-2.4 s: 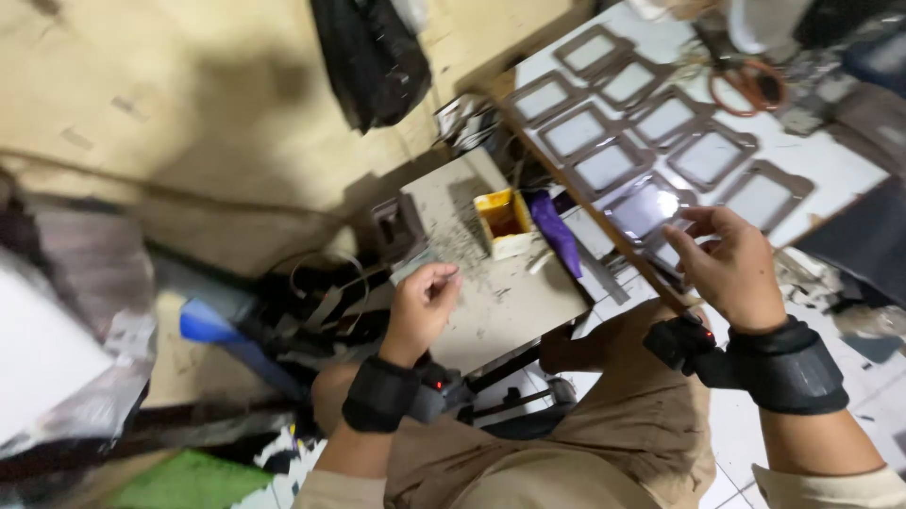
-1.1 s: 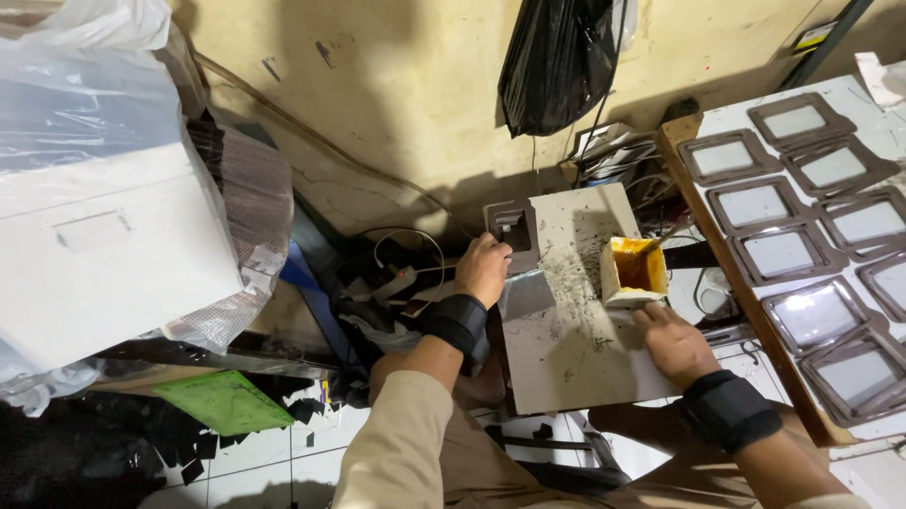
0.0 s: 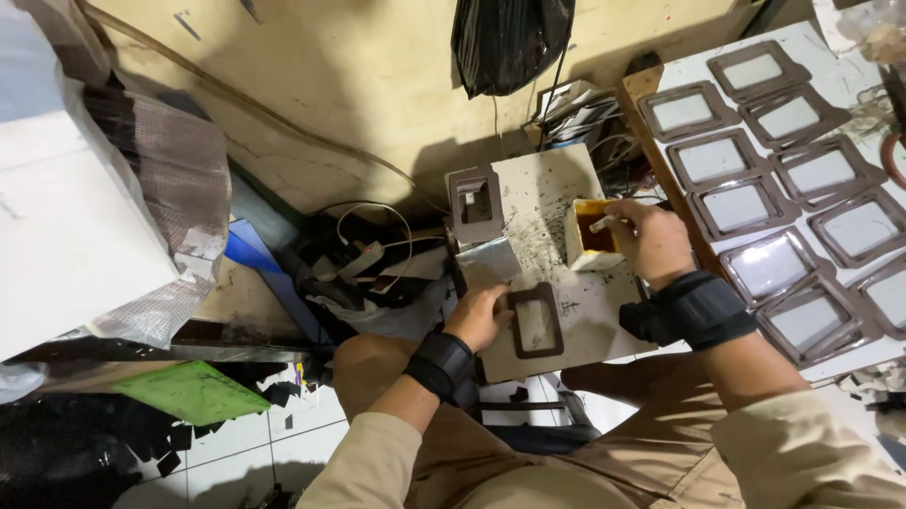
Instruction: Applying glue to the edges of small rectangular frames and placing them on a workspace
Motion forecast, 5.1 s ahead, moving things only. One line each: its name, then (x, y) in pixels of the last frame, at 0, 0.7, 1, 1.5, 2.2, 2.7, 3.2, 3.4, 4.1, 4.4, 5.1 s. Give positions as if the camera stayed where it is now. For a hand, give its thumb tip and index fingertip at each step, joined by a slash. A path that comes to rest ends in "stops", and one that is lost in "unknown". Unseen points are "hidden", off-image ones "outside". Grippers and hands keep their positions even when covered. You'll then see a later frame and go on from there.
small white glue applicator: (602, 223) (600, 228) (605, 240) (530, 298) (525, 295) (525, 303) (529, 319) (528, 331) (558, 301) (605, 233) (602, 234)
left hand: (510, 313)/(507, 289) (509, 313)/(510, 291) (509, 311)/(510, 285) (513, 313)/(513, 288) (496, 292)/(513, 279) (500, 295)/(513, 280) (509, 308)/(513, 286) (512, 308)/(513, 287) (511, 309)/(514, 283) (538, 357)/(545, 337) (501, 321)/(495, 319)
right hand: (608, 225)/(605, 213) (606, 225)/(602, 216) (612, 231)/(607, 220) (536, 292)/(531, 282) (531, 294)/(527, 283) (528, 300)/(524, 291) (528, 318)/(527, 309) (527, 329)/(525, 322) (583, 291)/(564, 289) (613, 229)/(613, 218) (612, 230)/(606, 220)

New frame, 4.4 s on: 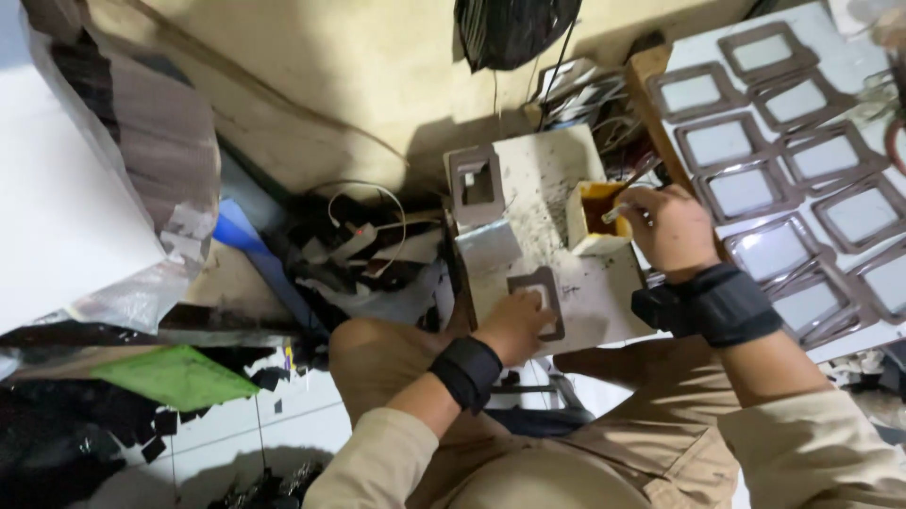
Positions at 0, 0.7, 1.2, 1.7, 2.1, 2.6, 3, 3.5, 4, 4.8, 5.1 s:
brown rectangular frame: (537, 304) (542, 306) (540, 300) (533, 304) (533, 302) (536, 296) (537, 296) (556, 300) (537, 314) (535, 299) (535, 299)
small white glue applicator: (614, 213) (609, 215) (536, 283) (515, 294) (515, 299) (523, 319) (536, 314) (620, 202) (613, 204) (592, 254) (551, 263)
left hand: (539, 339)/(547, 319) (503, 302)/(497, 300) (496, 302)/(496, 295) (499, 293)/(500, 296) (506, 298)/(498, 298) (508, 307)/(501, 294) (510, 309)/(501, 294) (517, 301)/(524, 286) (532, 274)/(537, 270) (495, 275)/(498, 266) (494, 277)/(497, 264)
right hand: (622, 209)/(623, 198) (619, 211)/(614, 201) (545, 279)/(533, 267) (516, 290)/(516, 281) (517, 297)/(515, 290) (523, 314)/(523, 314) (533, 307)/(532, 314) (632, 198)/(629, 189) (617, 202)/(613, 191) (604, 249)/(597, 239) (556, 259)/(553, 245)

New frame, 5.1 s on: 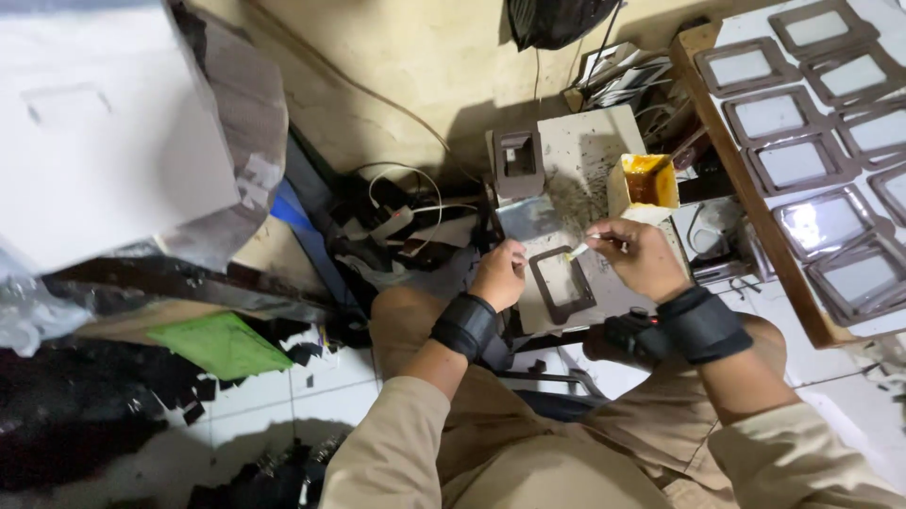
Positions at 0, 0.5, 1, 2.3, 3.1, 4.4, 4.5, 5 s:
small white glue applicator: (580, 249) (549, 254) (548, 253) (559, 286) (581, 269) (558, 293) (560, 294) (581, 289)
left hand: (521, 267)/(524, 254) (525, 270)/(526, 251) (527, 271)/(526, 246) (549, 305)/(537, 246) (549, 314)/(537, 285) (540, 298)/(532, 290) (539, 297)/(531, 288) (537, 293)/(532, 282)
right hand: (586, 245)/(583, 231) (556, 250)/(553, 240) (557, 250)/(553, 240) (555, 280)/(555, 273) (587, 268)/(584, 260) (562, 291)/(559, 291) (562, 297)/(562, 294) (587, 290)/(577, 283)

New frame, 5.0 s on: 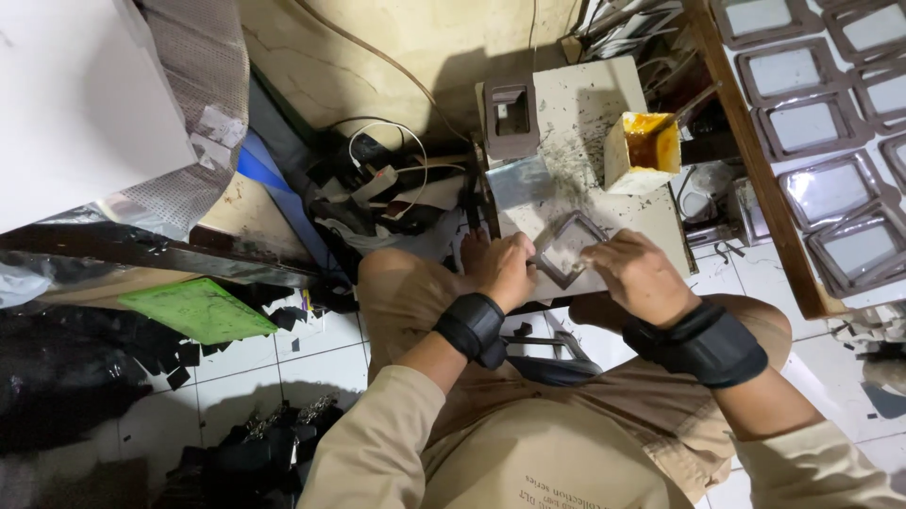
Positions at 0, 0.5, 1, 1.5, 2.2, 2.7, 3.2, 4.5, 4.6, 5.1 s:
brown rectangular frame: (571, 249) (554, 274) (554, 276) (551, 276) (555, 276) (562, 252) stops
small white glue applicator: (580, 264) (590, 243) (568, 246) (573, 252) (615, 231) (633, 216) (638, 207) (643, 187) stops
left hand: (533, 267)/(528, 255) (557, 236)/(564, 227) (527, 254)/(527, 252) (519, 261)/(519, 254) (522, 260)/(523, 250) (526, 217)/(529, 207) (510, 205)/(496, 183) (509, 210)/(500, 188) (508, 209)/(501, 189) (527, 223)/(511, 212)
right hand: (587, 265)/(577, 259) (601, 242)/(595, 237) (572, 247)/(565, 243) (578, 250)/(570, 247) (624, 231)/(624, 220) (641, 216)/(641, 207) (650, 211)/(652, 200) (652, 201)/(653, 187) stops

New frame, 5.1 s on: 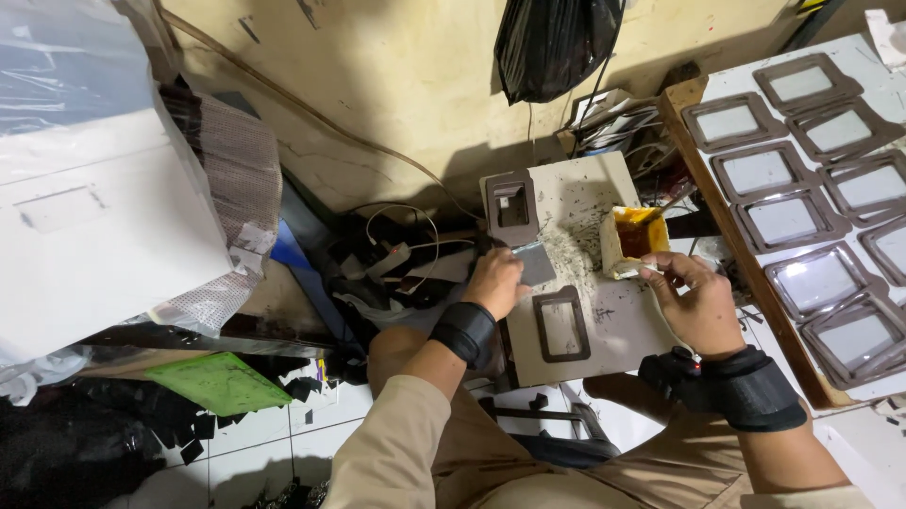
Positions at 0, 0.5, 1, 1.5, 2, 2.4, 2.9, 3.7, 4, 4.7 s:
small white glue applicator: (636, 263) (632, 265) (633, 264) (631, 265) (632, 265) (633, 266) (632, 266) (631, 262) (635, 260) (611, 262)
clear plastic sheet: (531, 264) (531, 264) (531, 264) (531, 264) (531, 264) (531, 264) (531, 264) (525, 266) (533, 267) (550, 263)
left hand: (529, 289)/(514, 278) (517, 277)/(501, 265) (519, 280)/(510, 269) (529, 286)/(529, 273) (531, 272)/(546, 266) (537, 295)/(546, 266) (537, 284)/(539, 273) (510, 281)/(501, 260) (513, 263)/(519, 245) (534, 277)/(521, 247)
right hand: (643, 275)/(643, 262) (643, 275)/(644, 262) (643, 277)/(644, 263) (642, 275)/(642, 261) (635, 273)/(640, 264) (637, 274)/(640, 265) (636, 273)/(639, 263) (632, 271)/(632, 259) (640, 264)/(640, 251) (603, 284)/(603, 271)

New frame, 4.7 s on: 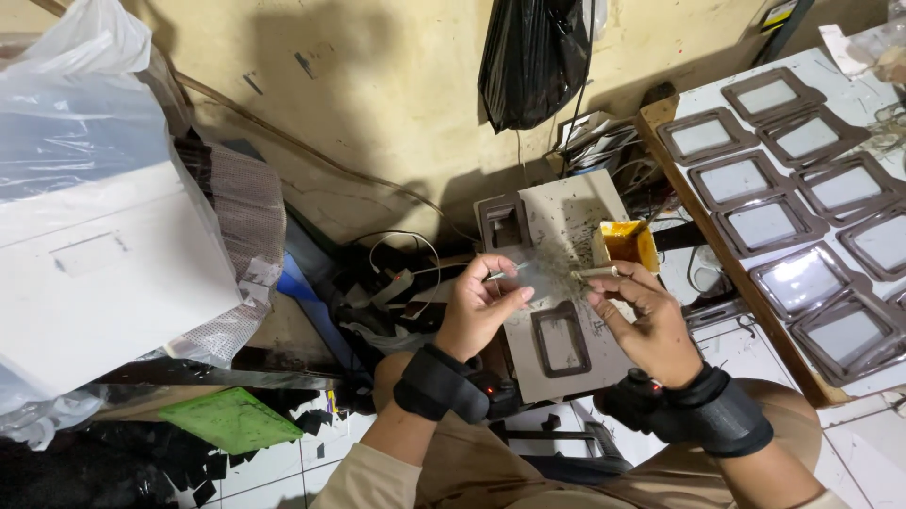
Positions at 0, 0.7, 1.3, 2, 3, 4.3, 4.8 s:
small white glue applicator: (595, 273) (587, 256) (582, 263) (576, 267) (573, 269) (575, 267) (608, 252)
clear plastic sheet: (532, 276) (552, 281) (549, 286) (548, 289) (547, 291) (549, 294) (560, 278)
left hand: (526, 293)/(512, 265) (567, 308)/(543, 287) (559, 305)/(533, 290) (558, 307)/(534, 292) (558, 308)/(532, 295) (565, 313)/(541, 301) (514, 293)/(519, 294)
right hand: (590, 295)/(589, 282) (581, 302)/(587, 259) (578, 310)/(582, 266) (573, 316)/(577, 270) (571, 318)/(576, 275) (567, 312)/(572, 273) (596, 301)/(603, 260)

